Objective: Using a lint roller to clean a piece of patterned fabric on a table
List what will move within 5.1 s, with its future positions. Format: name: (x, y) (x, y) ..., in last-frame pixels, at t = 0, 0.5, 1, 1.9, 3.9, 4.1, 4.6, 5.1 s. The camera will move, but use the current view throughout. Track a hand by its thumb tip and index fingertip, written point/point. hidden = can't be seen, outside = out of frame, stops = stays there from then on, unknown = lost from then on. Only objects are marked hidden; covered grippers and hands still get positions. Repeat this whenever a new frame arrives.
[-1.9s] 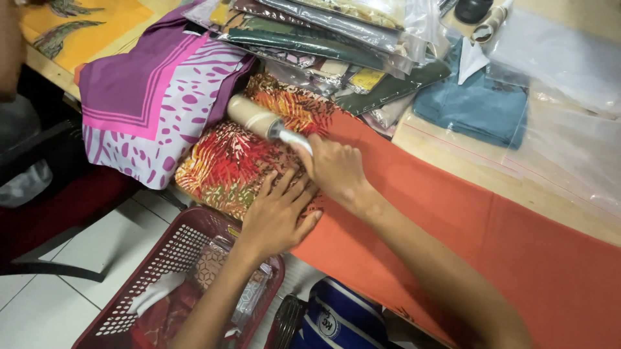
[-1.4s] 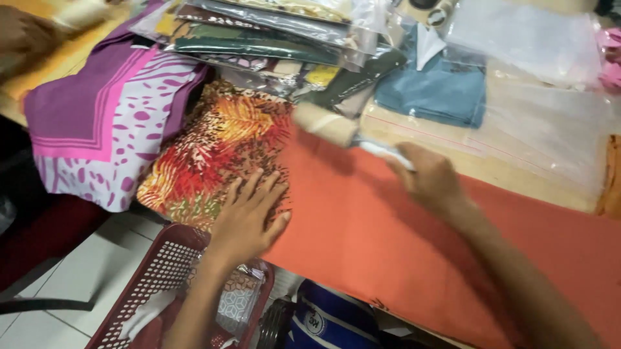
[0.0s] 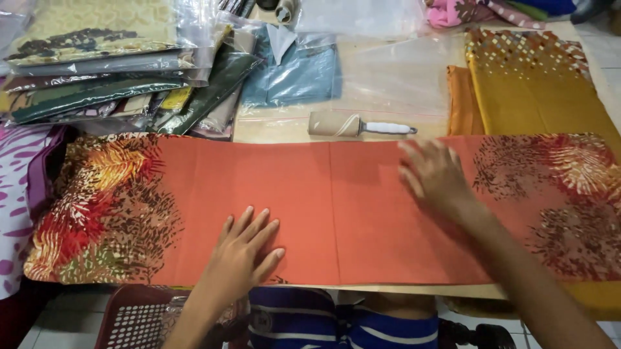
orange leaf-patterned fabric: (333, 213) (333, 213) (332, 213) (327, 210) hidden hidden (331, 286) (337, 210)
left hand: (280, 253)/(276, 223) (268, 277)/(267, 255) (191, 287)/(210, 263) (178, 292)/(178, 268) unknown
right hand: (404, 171)/(402, 145) (403, 172)/(398, 148) (492, 296)/(487, 258) (539, 292)/(542, 260) unknown

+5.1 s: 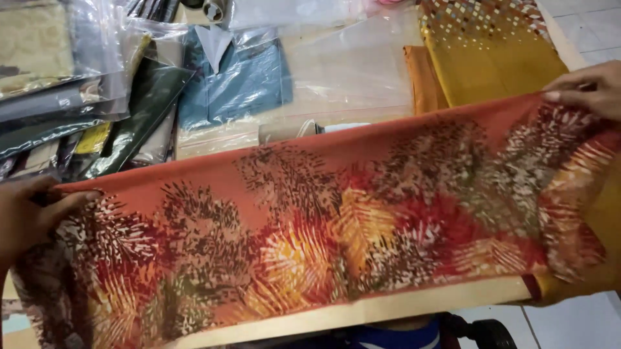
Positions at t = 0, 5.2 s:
orange leaf-patterned fabric: (310, 223) (297, 212)
left hand: (93, 200)/(53, 208) (98, 265)/(57, 255)
right hand: (542, 97)/(541, 96) (503, 153)/(518, 140)

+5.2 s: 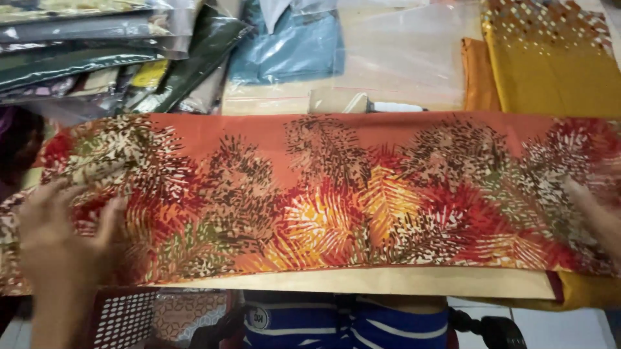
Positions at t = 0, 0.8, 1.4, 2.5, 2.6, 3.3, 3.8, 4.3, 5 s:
lint roller with white handle: (357, 104) (357, 101) (535, 70) (545, 97) (544, 96) outside outside outside outside
orange leaf-patterned fabric: (320, 194) (336, 193) stops
left hand: (118, 207)/(80, 190) (293, 243)/(299, 199) (370, 216)/(372, 185) (386, 145)/(382, 103) (398, 156)/(392, 118) (500, 198)/(514, 156) stops
right hand: (549, 171)/(568, 160) (394, 111)/(389, 104) (522, 115)/(518, 122) (540, 137)/(534, 149) (536, 139)/(534, 152) outside outside outside outside

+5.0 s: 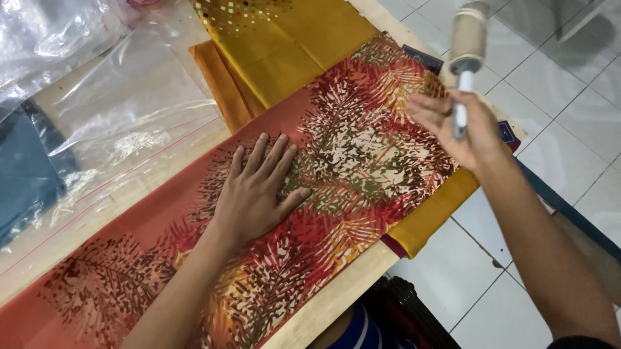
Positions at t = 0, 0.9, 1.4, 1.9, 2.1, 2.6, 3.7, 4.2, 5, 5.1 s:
lint roller with white handle: (467, 57) (462, 53) (310, 68) (373, 30) (372, 29) (371, 29) (367, 24) (364, 23) stops
left hand: (308, 195)/(296, 144) (308, 195)/(295, 147) (308, 194)/(293, 148) (298, 188)/(282, 143) (260, 171)/(231, 131) (341, 297)/(349, 239) (210, 255)/(183, 219) (107, 252)/(38, 236) (189, 257)/(159, 215) (193, 255)/(167, 216)
right hand: (450, 91)/(438, 83) (440, 88)/(436, 95) (322, 98)/(319, 112) (364, 59)/(360, 76) (363, 62)/(359, 75) (355, 70)/(357, 66) (357, 69)/(359, 75) (354, 74)/(354, 70) stops

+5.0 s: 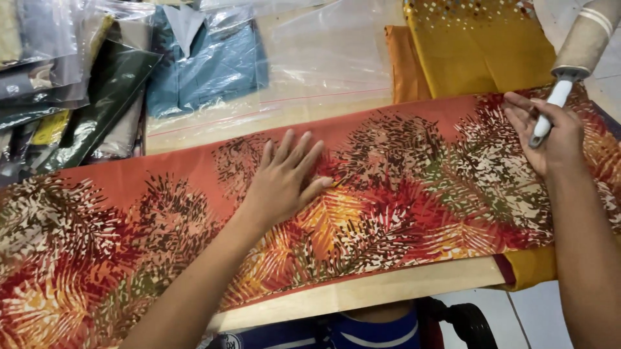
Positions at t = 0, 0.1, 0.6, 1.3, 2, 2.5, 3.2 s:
lint roller with white handle: (574, 62) (575, 62) (382, 59) (356, 70) (346, 72) stops
left hand: (326, 182)/(318, 140) (326, 183)/(318, 144) (329, 183)/(321, 148) (324, 185)/(311, 146) outside outside (44, 200)/(35, 205)
right hand: (534, 104)/(535, 103) (536, 101)/(537, 100) (373, 101)/(366, 106) (350, 109)/(345, 124) (341, 116)/(325, 132) stops

